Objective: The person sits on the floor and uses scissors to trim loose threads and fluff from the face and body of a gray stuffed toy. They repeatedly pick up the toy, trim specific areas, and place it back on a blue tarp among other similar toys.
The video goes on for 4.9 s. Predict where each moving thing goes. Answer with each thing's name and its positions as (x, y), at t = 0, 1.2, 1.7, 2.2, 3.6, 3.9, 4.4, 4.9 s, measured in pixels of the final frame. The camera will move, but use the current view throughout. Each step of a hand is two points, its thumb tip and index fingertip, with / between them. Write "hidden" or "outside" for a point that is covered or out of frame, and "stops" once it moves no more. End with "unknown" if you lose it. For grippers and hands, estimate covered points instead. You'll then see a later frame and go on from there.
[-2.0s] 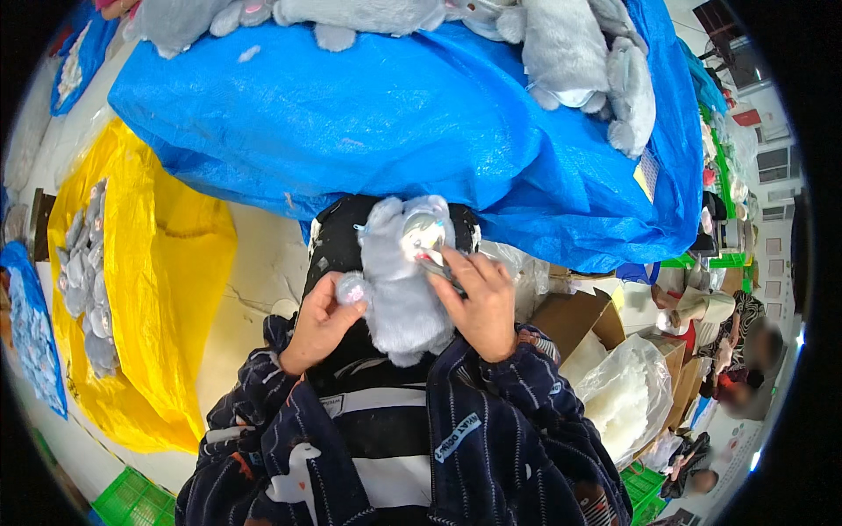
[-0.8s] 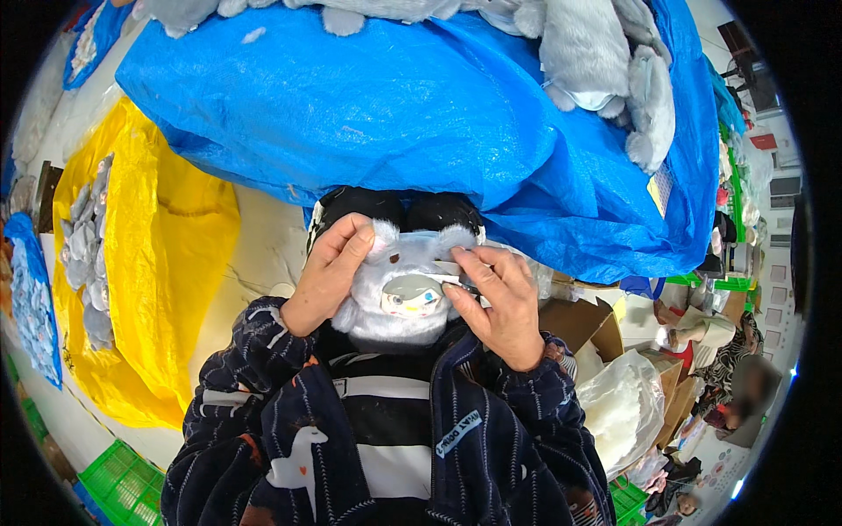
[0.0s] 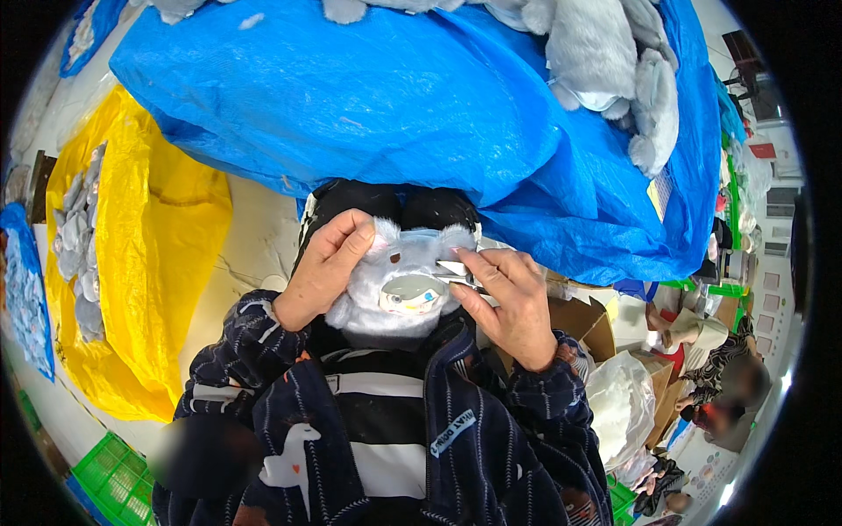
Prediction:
small thread scissors: (460, 274) (460, 275) (457, 272) (439, 268) (514, 240) (440, 266) (429, 261) (430, 254)
left hand: (367, 230)/(377, 238) (372, 229)/(382, 236) (372, 230)/(381, 237) (387, 235)/(394, 244) (371, 227)/(377, 241) (366, 227)/(374, 242) (372, 226)/(379, 237) (376, 226)/(383, 237)
right hand: (456, 292)/(463, 254) (456, 292)/(459, 256) (452, 290)/(457, 254) (437, 286)/(439, 253) (490, 239)/(487, 238) (424, 258)/(429, 249) (429, 273)/(431, 239) (441, 265)/(442, 238)

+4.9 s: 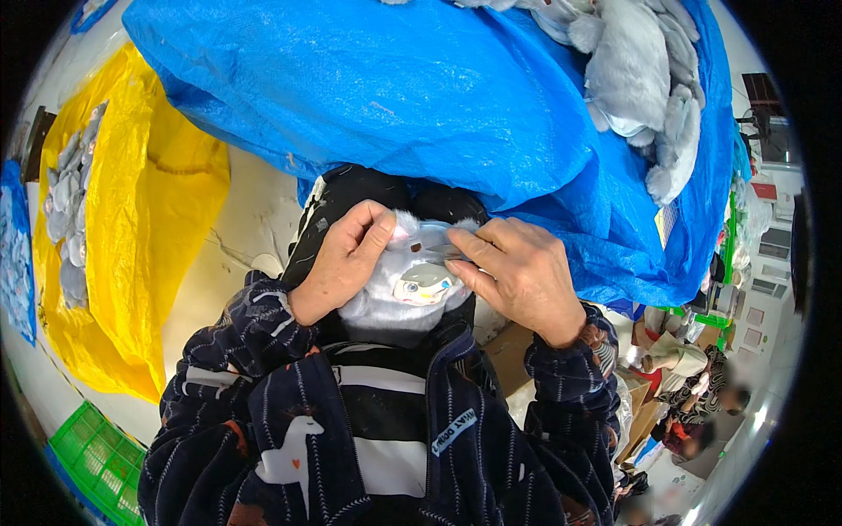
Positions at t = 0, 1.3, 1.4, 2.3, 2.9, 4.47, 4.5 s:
gray plush bear toy: (407, 276) (399, 273) (392, 277) (401, 254) stops
small thread scissors: (447, 256) (449, 244) (422, 269) (487, 278) (481, 279) (524, 273) (523, 273)
left hand: (391, 220)/(396, 232) (387, 214)/(392, 227) (385, 215)/(390, 226) (436, 310)/(454, 287) (429, 306)/(453, 286) stops
right hand: (457, 269)/(461, 241) (430, 261)/(430, 219) (407, 265)/(414, 238) (471, 283)/(469, 268) (471, 287)/(483, 267) (506, 268)/(506, 274) (500, 268)/(501, 273)

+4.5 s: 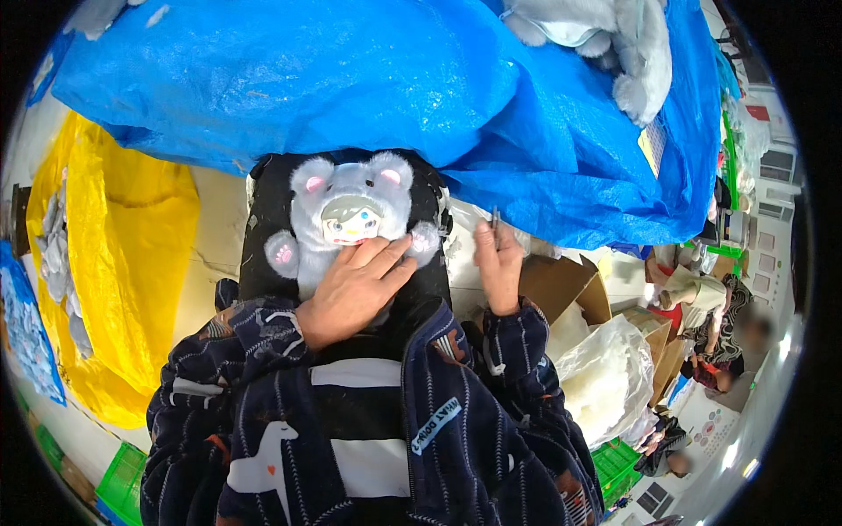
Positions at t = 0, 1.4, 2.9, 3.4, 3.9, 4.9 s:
gray plush bear toy: (349, 237) (348, 233) (319, 225) (247, 252) (280, 229) (294, 262)
small thread scissors: (496, 229) (431, 245) (378, 300) (345, 260) (387, 177) (353, 300)
left hand: (391, 285)/(410, 261) (398, 321)/(390, 311) (301, 277)/(313, 247) (212, 317)/(212, 287) (265, 280)/(250, 245) (281, 310)/(258, 259)
right hand: (468, 229)/(471, 233) (420, 250)/(434, 229) (362, 306)/(357, 281) (350, 260)/(345, 231) (342, 199)/(347, 160) (340, 293)/(327, 282)

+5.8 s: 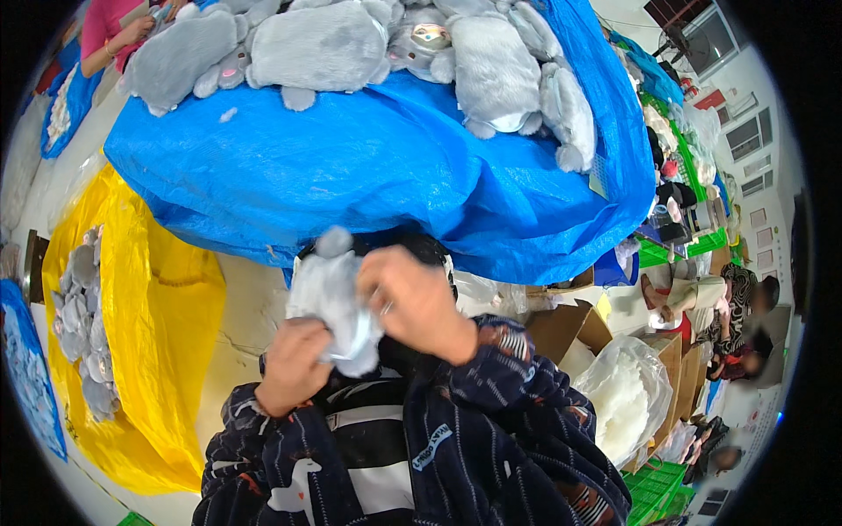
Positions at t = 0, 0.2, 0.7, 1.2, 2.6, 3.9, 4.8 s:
gray plush bear toy: (334, 302) (333, 287) (38, 300) hidden hidden hidden hidden
gray plush bear toy: (495, 74) (495, 74) (495, 74) (455, 77) (390, 350) (384, 312) (398, 322)
small thread scissors: (383, 308) (356, 370) (435, 277) (515, 174) (411, 328) hidden (450, 282)
left hand: (324, 350)/(326, 331) (316, 341)/(318, 314) (89, 326)/(55, 326) (325, 296)/(321, 262) (367, 358)/(373, 331) (380, 343)/(368, 302) (391, 351)/(382, 312)
right hand: (370, 300)/(366, 291) (356, 349)/(345, 338) (544, 133)/(533, 128) (512, 127)/(509, 140) (413, 340)/(401, 328) (389, 343)/(369, 322) (428, 295)/(435, 292)

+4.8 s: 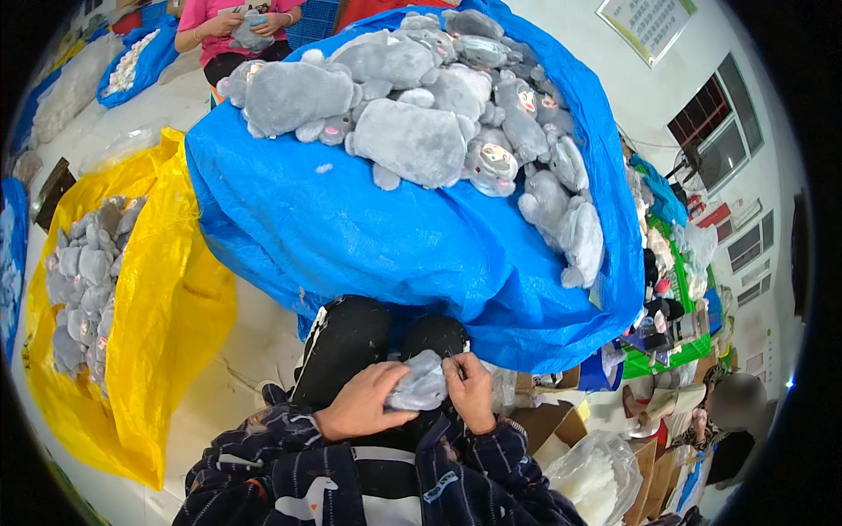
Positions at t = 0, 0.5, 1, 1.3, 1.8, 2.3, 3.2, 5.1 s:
gray plush bear toy: (418, 381) (414, 403) (412, 378) (405, 378) (400, 382) (403, 382) stops
small thread scissors: (464, 358) (439, 370) (445, 370) (449, 370) (457, 370) (467, 350) (448, 370) (442, 370)
left hand: (405, 405)/(406, 371) (396, 421)/(410, 407) (388, 403)/(389, 373) (375, 380)/(375, 353) (367, 366)/(372, 359) (366, 349)/(380, 353) (383, 354)/(386, 347) unknown
right hand: (444, 366)/(450, 364) (432, 377)/(432, 380) (393, 416)/(388, 400) (433, 372)/(435, 361) (432, 372)/(434, 368) (454, 350)/(442, 357) (442, 373)/(445, 354) (436, 380)/(438, 358)

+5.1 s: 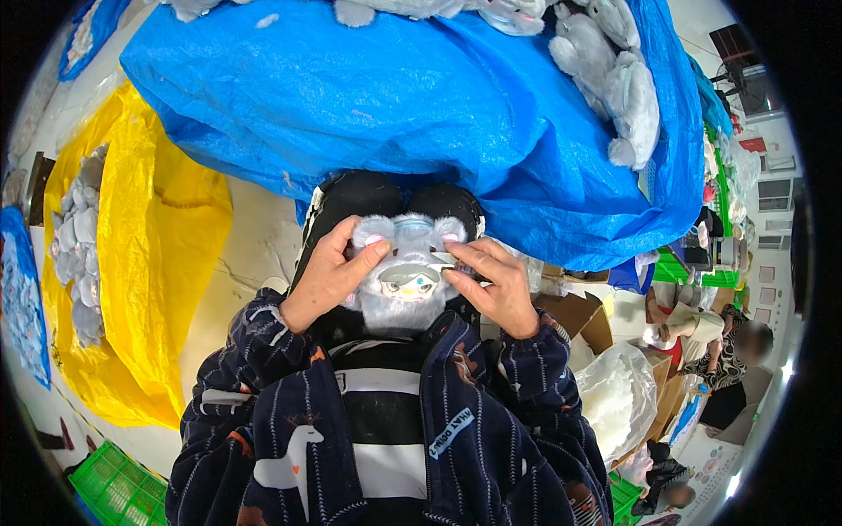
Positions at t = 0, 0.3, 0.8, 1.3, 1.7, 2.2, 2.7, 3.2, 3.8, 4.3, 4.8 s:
small thread scissors: (454, 263) (449, 262) (448, 261) (430, 262) (442, 262) (456, 262) (461, 258) (494, 250) (531, 249) (468, 246) (490, 238)
right hand: (446, 276)/(448, 247) (444, 273)/(446, 244) (444, 275)/(447, 247) (433, 274)/(434, 246) (432, 285)/(428, 243) (436, 261)/(436, 254) (446, 255)/(462, 259) (479, 246)/(479, 243) (504, 237)/(501, 253) (455, 245)/(459, 232) (474, 237)/(469, 238)

